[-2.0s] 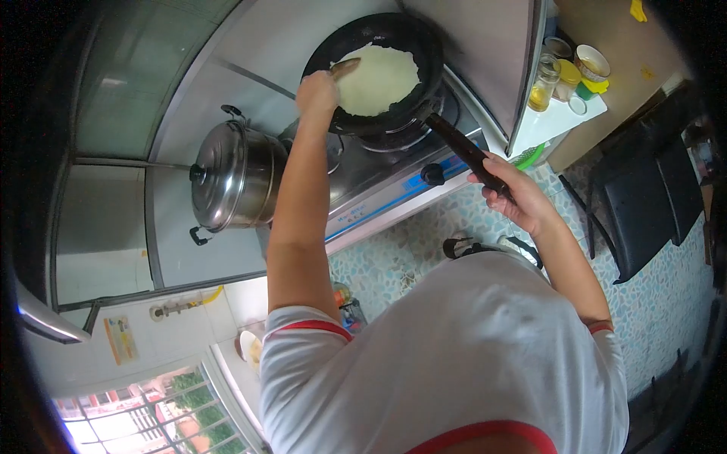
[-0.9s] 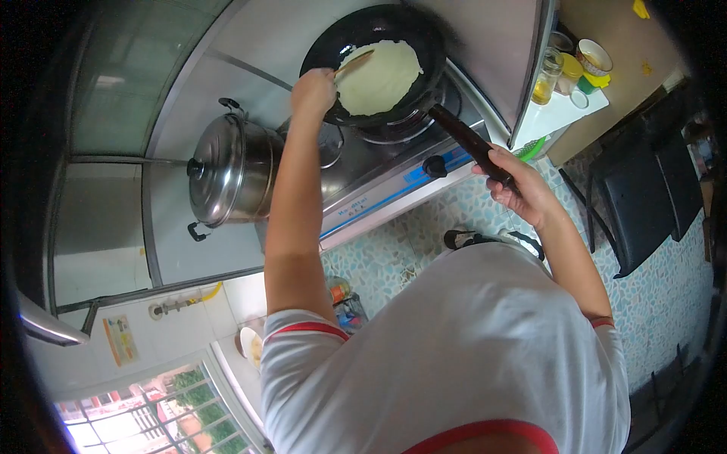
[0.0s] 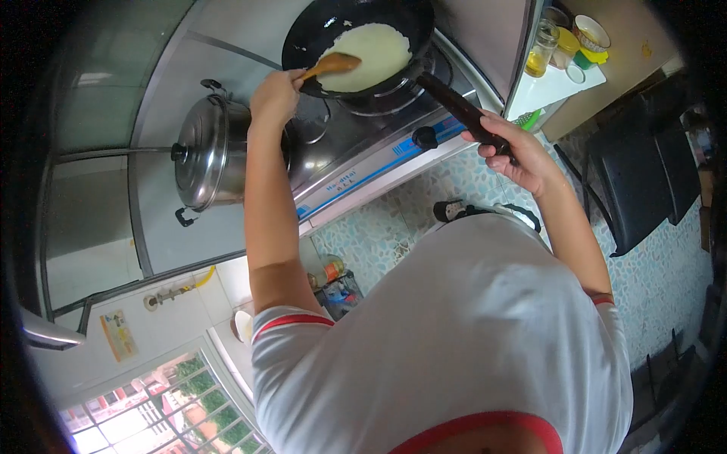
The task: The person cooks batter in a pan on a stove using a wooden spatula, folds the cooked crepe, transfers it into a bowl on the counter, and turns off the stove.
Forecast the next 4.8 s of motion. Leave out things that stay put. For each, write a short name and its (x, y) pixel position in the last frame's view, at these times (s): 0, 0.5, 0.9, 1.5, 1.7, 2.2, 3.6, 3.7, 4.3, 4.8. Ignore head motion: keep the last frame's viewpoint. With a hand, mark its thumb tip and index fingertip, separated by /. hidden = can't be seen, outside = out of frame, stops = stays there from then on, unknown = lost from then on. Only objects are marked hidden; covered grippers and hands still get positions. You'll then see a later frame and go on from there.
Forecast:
wooden spatula: (320, 68) (307, 74) (305, 65) (333, 36) (371, 31) (325, 75) (269, 35) (284, 37) (367, 55) (339, 70)
pale yellow crepe: (365, 58) (363, 57) (364, 55) (363, 42) (370, 42) (369, 52) (307, 12) (284, 14) (373, 45) (364, 47)
left hand: (299, 78)/(303, 74) (280, 91)/(282, 89) (281, 88)/(280, 85) (320, 43)/(318, 47) (359, 38)/(356, 41) (300, 81)/(305, 79) (272, 37)/(262, 41) (269, 28)/(261, 28) (353, 66)/(355, 64) (330, 76)/(328, 77)
right hand: (486, 119)/(473, 115) (495, 104)/(473, 98) (495, 106)/(473, 91) (494, 106)/(472, 91) (493, 107)/(473, 92) (492, 108)/(471, 93) stops

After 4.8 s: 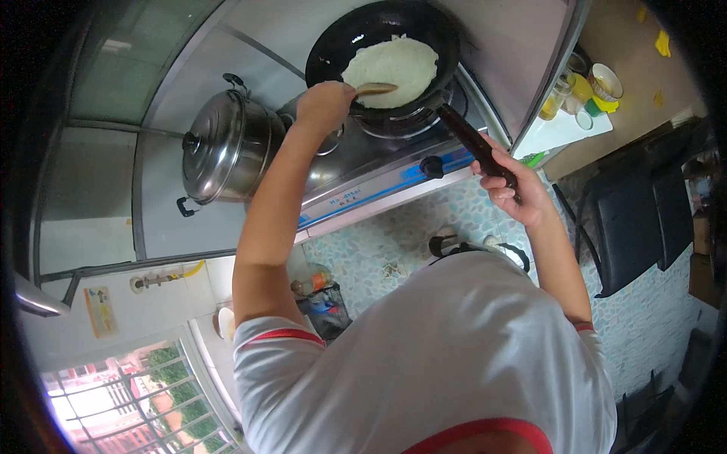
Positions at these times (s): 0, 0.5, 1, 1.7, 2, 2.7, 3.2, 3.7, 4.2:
wooden spatula: (363, 90) (319, 67) (321, 128) (345, 116) (354, 134) (322, 139) (354, 87) (362, 97) (360, 87)
pale yellow crepe: (391, 72) (386, 75) (386, 75) (386, 75) (386, 75) (386, 75) (389, 74) (389, 87) (391, 73)
left hand: (353, 95)/(351, 95) (294, 115)/(314, 119) (318, 176)/(345, 182) (343, 163)/(336, 149) (348, 177)/(340, 162) (322, 178)/(314, 166) (335, 105)/(337, 98) (345, 100)/(351, 100) (347, 93)/(347, 92)
right hand: (498, 152)/(482, 134) (517, 150)/(493, 147) (555, 185)/(557, 202) (509, 150)/(486, 146) (498, 151)/(481, 134) stops

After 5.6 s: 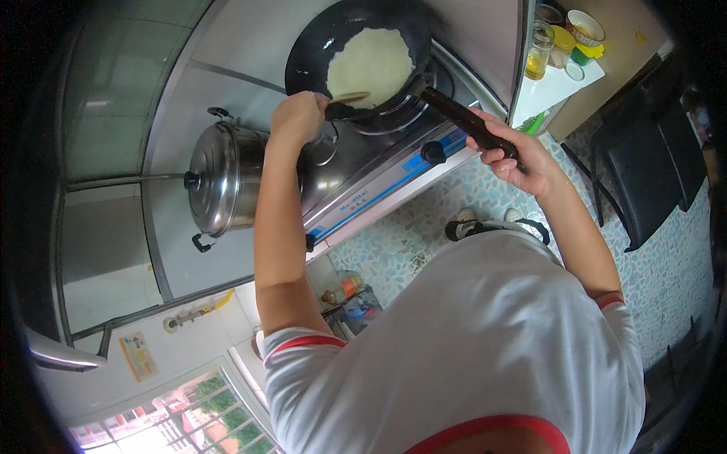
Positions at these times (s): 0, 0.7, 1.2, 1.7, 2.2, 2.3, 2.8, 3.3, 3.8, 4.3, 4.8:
wooden spatula: (343, 99) (362, 89) (289, 84) (287, 142) (286, 144) (287, 144) (290, 141) (323, 80) (343, 96) (336, 86) (336, 61)
left hand: (322, 105)/(325, 106) (340, 93)/(340, 95) (276, 136)/(282, 123) (298, 197)/(307, 182) (301, 199)/(307, 184) (302, 198)/(308, 184) (301, 195)/(308, 181) (305, 109)/(301, 101) (328, 104)/(330, 99) (323, 95)/(322, 96) (326, 72)/(326, 75)
right hand: (492, 122)/(474, 111) (492, 124)/(473, 110) (468, 150)/(459, 161) (438, 153)/(431, 165) (438, 152)/(426, 161) (438, 152)/(426, 161) (438, 153)/(426, 160) (460, 151)/(447, 179) (510, 112)/(472, 123) (488, 120)/(461, 129) (491, 118)/(465, 122)

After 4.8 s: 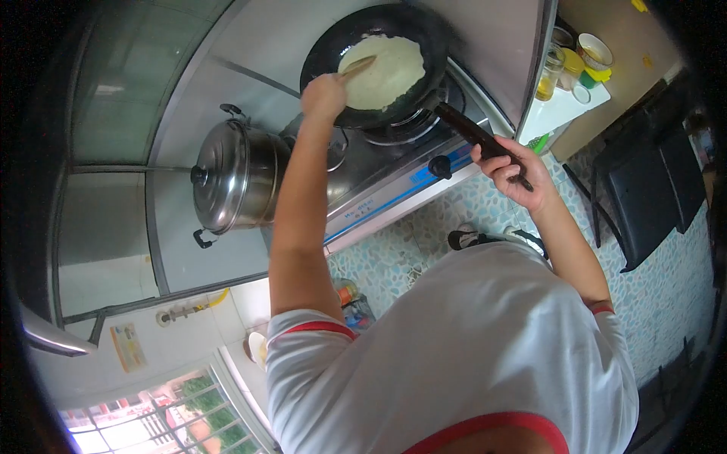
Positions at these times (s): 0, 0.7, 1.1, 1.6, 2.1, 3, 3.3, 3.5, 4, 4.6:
wooden spatula: (353, 69) (375, 75) (365, 105) (327, 97) (370, 104) (342, 76) (350, 73) (353, 79) (364, 68) (344, 95)
pale yellow crepe: (383, 72) (391, 64) (390, 87) (385, 66) (385, 64) (385, 56) (392, 57) (398, 66) (398, 75) (395, 72)
left hand: (343, 79)/(342, 82) (359, 79)/(356, 82) (345, 109)/(344, 108) (319, 106)/(317, 107) (358, 112)/(354, 118) (323, 81)/(324, 83) (327, 75)/(333, 82) (320, 82)/(329, 89) (319, 83)/(336, 85) (330, 108)/(331, 101)

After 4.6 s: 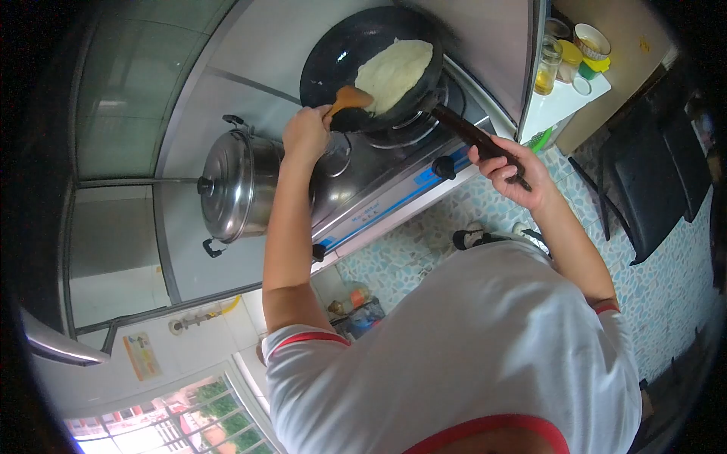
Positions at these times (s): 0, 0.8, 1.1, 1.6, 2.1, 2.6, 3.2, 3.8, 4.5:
wooden spatula: (343, 101) (359, 79) (377, 85) (349, 87) (363, 102) (345, 84) (363, 117) (351, 57) (343, 80)
pale yellow crepe: (393, 75) (400, 76) (399, 74) (370, 76) (374, 81) (388, 67) (384, 80) (384, 54) (382, 64)
left hand: (329, 115)/(331, 107) (336, 112)/(340, 96) (355, 105)/(360, 89) (340, 100)/(338, 100) (343, 109)/(344, 106) (332, 95)/(331, 94) (348, 129)/(350, 128) (340, 70)/(339, 71) (329, 88)/(329, 91)

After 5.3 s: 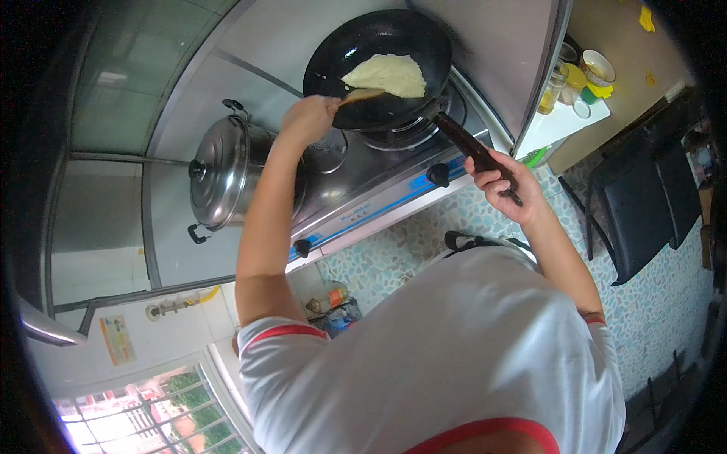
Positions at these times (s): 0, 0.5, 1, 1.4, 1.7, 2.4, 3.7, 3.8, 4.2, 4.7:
wooden spatula: (353, 96) (374, 63) (335, 64) (395, 95) (361, 94) (355, 86) (369, 139) (385, 117) (386, 94) (358, 40)
black frying pan with long handle: (378, 70) (375, 65) (377, 68) (376, 69) (376, 70) (376, 72) (352, 98) (362, 83) (370, 70) (374, 63)
pale yellow crepe: (387, 75) (391, 44) (393, 76) (392, 76) (393, 78) (388, 84) (369, 96) (383, 81) (391, 60) (386, 45)
left hand: (337, 106)/(339, 105) (372, 76)/(364, 79) (322, 88)/(320, 74) (383, 105)/(379, 115) (349, 100)/(344, 109) (343, 95)/(345, 95) (351, 146)/(347, 145) (369, 130)/(363, 131) (377, 112)/(374, 113) (349, 57)/(349, 61)
right hand: (494, 150)/(470, 147) (491, 151)/(470, 141) (491, 153)/(470, 141) (490, 151)/(466, 150) (490, 152)/(470, 142) (488, 153)/(470, 146) (474, 169)/(451, 177) (476, 160)/(454, 166) (478, 158)/(461, 149) (480, 156)/(463, 146)

